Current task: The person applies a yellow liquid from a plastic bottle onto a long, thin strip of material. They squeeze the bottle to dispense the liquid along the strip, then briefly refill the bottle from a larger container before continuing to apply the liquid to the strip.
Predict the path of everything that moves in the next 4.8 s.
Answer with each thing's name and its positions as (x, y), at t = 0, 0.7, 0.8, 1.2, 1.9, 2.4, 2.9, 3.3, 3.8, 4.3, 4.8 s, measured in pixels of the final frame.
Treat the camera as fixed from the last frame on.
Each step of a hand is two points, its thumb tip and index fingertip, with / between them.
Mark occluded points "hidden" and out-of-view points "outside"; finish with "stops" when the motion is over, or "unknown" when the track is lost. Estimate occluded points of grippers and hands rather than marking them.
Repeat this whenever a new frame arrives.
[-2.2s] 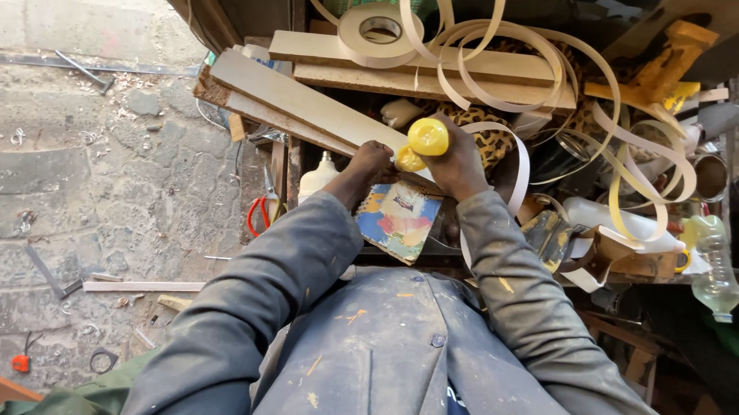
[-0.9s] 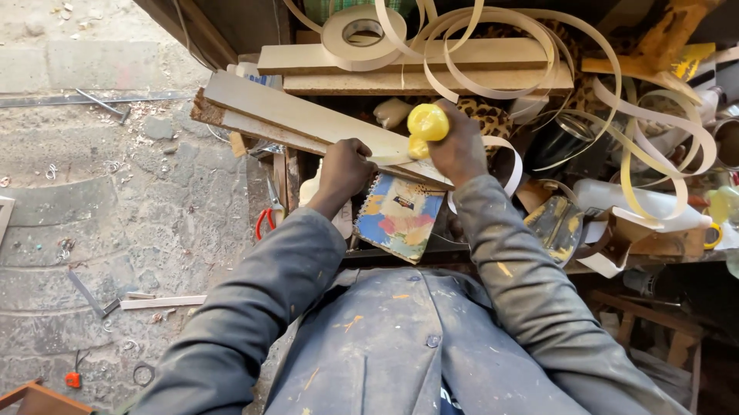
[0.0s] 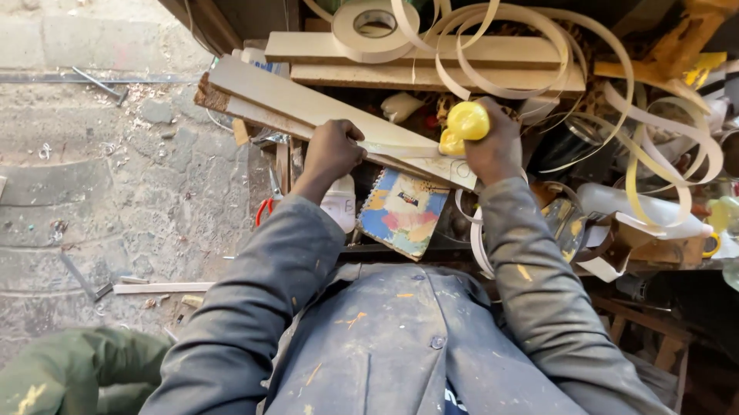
yellow plastic glue bottle: (464, 124) (449, 124) (432, 124) (455, 128) (406, 120) (409, 121) (437, 114) (430, 113) (425, 118) (436, 122) (429, 119)
long thin white edge-banding strip: (508, 165) (513, 157) (500, 157) (508, 159) (472, 152) (472, 153) (404, 153) (397, 153) (391, 156) (401, 155) (394, 152)
left hand: (364, 158)/(362, 144) (351, 159)/(353, 148) (351, 160)/(353, 147) (344, 157)/(346, 145) (311, 151)/(315, 137) (298, 148)/(303, 133) (278, 157)/(276, 141) (278, 148)/(275, 133) (276, 152)/(275, 138) (276, 153)/(276, 139) (251, 159)/(249, 143)
right hand: (470, 130)/(465, 110) (436, 138)/(445, 115) (421, 139)/(434, 109) (451, 139)/(457, 111) (403, 127)/(400, 109) (406, 130)/(406, 110) (433, 131)/(432, 106) (419, 87)/(431, 93) (412, 99)/(422, 97) (420, 109)/(437, 110) (405, 111)/(425, 108)

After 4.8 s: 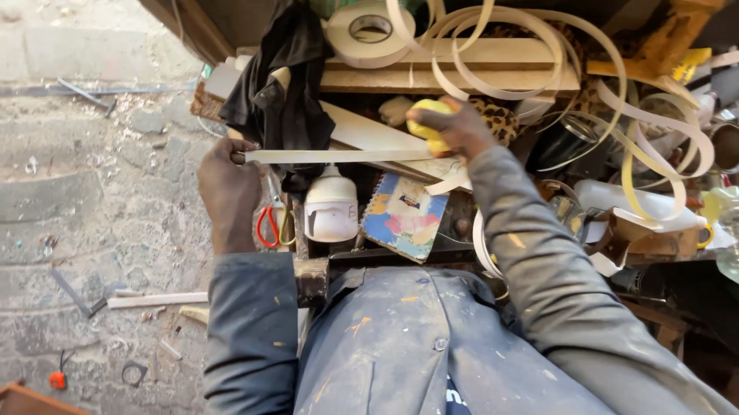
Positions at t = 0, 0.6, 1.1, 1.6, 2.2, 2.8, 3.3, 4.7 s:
yellow plastic glue bottle: (432, 122) (436, 126) (434, 127) (450, 135) (459, 128) (419, 123) (428, 122) (403, 128)
long thin white edge-banding strip: (398, 156) (392, 154) (396, 156) (401, 163) (397, 160) (346, 165) (337, 164) (311, 176)
left hand: (255, 167)/(253, 151) (246, 156)/(241, 131) (261, 142)/(259, 126) (274, 135)/(268, 124) (264, 140)/(258, 128) (205, 160)/(199, 147) (189, 160)/(187, 146) (132, 184)/(126, 160)
right hand: (409, 115)/(427, 111) (422, 118)/(440, 116) (413, 130)/(433, 118) (428, 130)/(446, 124) (441, 139)/(466, 115) (404, 136)/(425, 113) (413, 135)/(433, 109) (388, 146)/(402, 120)

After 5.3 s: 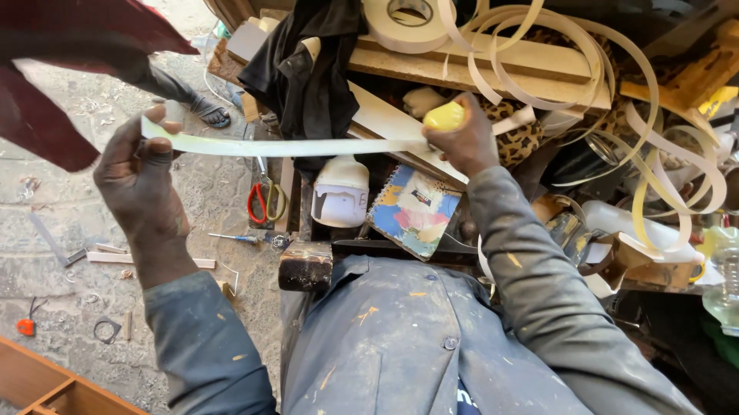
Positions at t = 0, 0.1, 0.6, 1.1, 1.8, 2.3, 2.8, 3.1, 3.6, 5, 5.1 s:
yellow plastic glue bottle: (443, 119) (445, 118) (454, 113) (419, 118) (437, 113) (434, 111) (434, 114) (436, 117) (490, 114) (511, 94) (506, 94)
long thin white edge-banding strip: (329, 146) (329, 158) (294, 173) (285, 186) (287, 156) (265, 148) (336, 158) (314, 166) (303, 147) (314, 149) (312, 150)
small dark bottle cap: hidden hidden (433, 139) hidden hidden hidden hidden hidden (443, 129) (452, 111) (447, 114)
left hand: (159, 136)/(155, 109) (167, 136)/(159, 112) (84, 145)/(97, 111) (67, 138)/(82, 106) (56, 137)/(70, 106) (16, 140)/(7, 105) (327, 135)/(324, 116) (365, 168)/(367, 143) (365, 151)/(370, 143) (384, 148)/(380, 139) (385, 148)/(381, 140)
right hand: (424, 131)/(446, 113) (424, 129)/(449, 109) (434, 122)/(462, 93) (401, 134)/(418, 111) (422, 129)/(439, 103) (418, 123)/(438, 98) (414, 123)/(436, 107) (417, 129)/(440, 111) (530, 76)/(489, 97) (503, 98)/(500, 94) (479, 106)/(489, 93)

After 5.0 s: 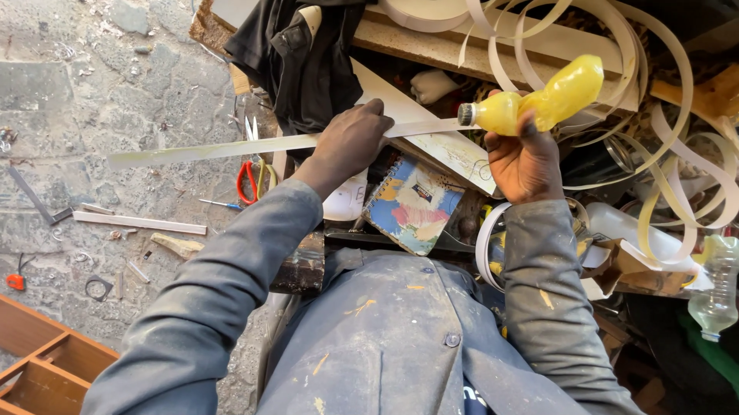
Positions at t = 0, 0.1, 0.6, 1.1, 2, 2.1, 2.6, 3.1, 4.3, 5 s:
yellow plastic glue bottle: (537, 101) (531, 100) (540, 110) (561, 93) (588, 61) (589, 57) (565, 54) (564, 59) (563, 67) (554, 68)
long thin white edge-banding strip: (309, 141) (307, 141) (299, 142) (302, 140) (301, 136) (302, 136) (290, 135) (285, 134) (288, 133) (281, 133)
small dark bottle cap: (466, 114) (460, 116) (468, 126) (477, 143) (500, 147) (501, 144) (488, 120) (493, 121) (480, 140) (476, 116)
left hand: (386, 144)/(383, 133) (388, 144)/(384, 134) (381, 144)/(379, 138) (380, 145)/(382, 137) (368, 131)/(373, 139) (366, 132)/(374, 138) (365, 131)/(371, 139) stops
right hand: (528, 107)/(523, 99) (498, 112)/(511, 95) (498, 107)/(512, 106) (507, 119)/(522, 102) (553, 81)/(553, 55) (574, 72)/(552, 48) (580, 48)/(543, 71) (574, 49)/(548, 72) (600, 58)/(575, 5) (565, 47)/(555, 49)

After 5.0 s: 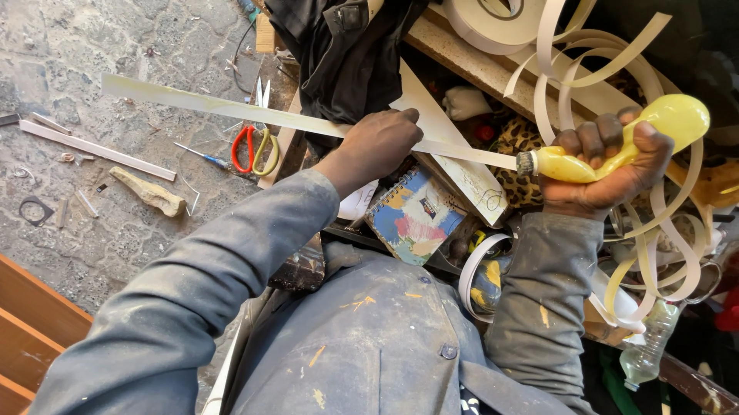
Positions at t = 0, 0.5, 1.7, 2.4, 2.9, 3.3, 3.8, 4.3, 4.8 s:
yellow plastic glue bottle: (621, 144) (559, 127) (628, 201) (587, 291) (513, 246) (495, 236) (484, 233) (475, 226) (470, 218)
long thin white edge-banding strip: (323, 127) (325, 128) (384, 132) (447, 220) stops
small dark bottle cap: (525, 164) (479, 155) (564, 196) (543, 351) (500, 336) (510, 311) (507, 312) (512, 319) (507, 310)
left hand: (394, 140)/(398, 148) (401, 146)/(399, 146) (427, 144)/(434, 144) (579, 255)/(556, 239) (539, 226)/(544, 214) (532, 212)/(506, 201) (517, 209)/(491, 198) (504, 199)/(482, 193) (493, 187)/(475, 189)
right hand: (642, 129)/(627, 125) (533, 105)/(538, 98) (690, 207)/(664, 193) (608, 306)/(567, 266) (522, 321)/(484, 334) (488, 309)/(513, 291) (490, 314)/(513, 303) (493, 315)/(518, 316) (493, 304)/(511, 305)

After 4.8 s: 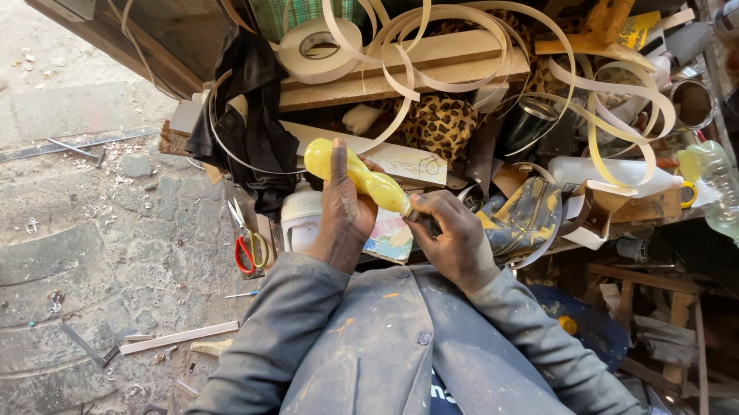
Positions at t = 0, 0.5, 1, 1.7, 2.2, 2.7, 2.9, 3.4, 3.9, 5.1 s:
yellow plastic glue bottle: (356, 174) (347, 172) (350, 167) (340, 141) (347, 141) (328, 150) (331, 155) (326, 155) (322, 153) (258, 165)
small dark bottle cap: (415, 214) (443, 194) (490, 184) hidden hidden hidden hidden hidden hidden hidden
left hand: (342, 142)/(348, 154) (313, 139)/(337, 151) (317, 138)/(347, 145) (306, 110)/(331, 113) (314, 109)/(334, 111) (292, 121)/(314, 122) (290, 128)/(322, 130) (296, 127)/(313, 134) (288, 124)/(311, 137) (260, 132)/(263, 151)
right hand: (405, 218)/(410, 208) (435, 203)/(443, 183) (487, 192)/(490, 164) (437, 227)/(413, 195) (450, 223)/(404, 216) (444, 233)/(415, 193) (420, 236)/(402, 193) (415, 228)/(392, 196) (440, 203)/(396, 180) (351, 155)/(340, 131)

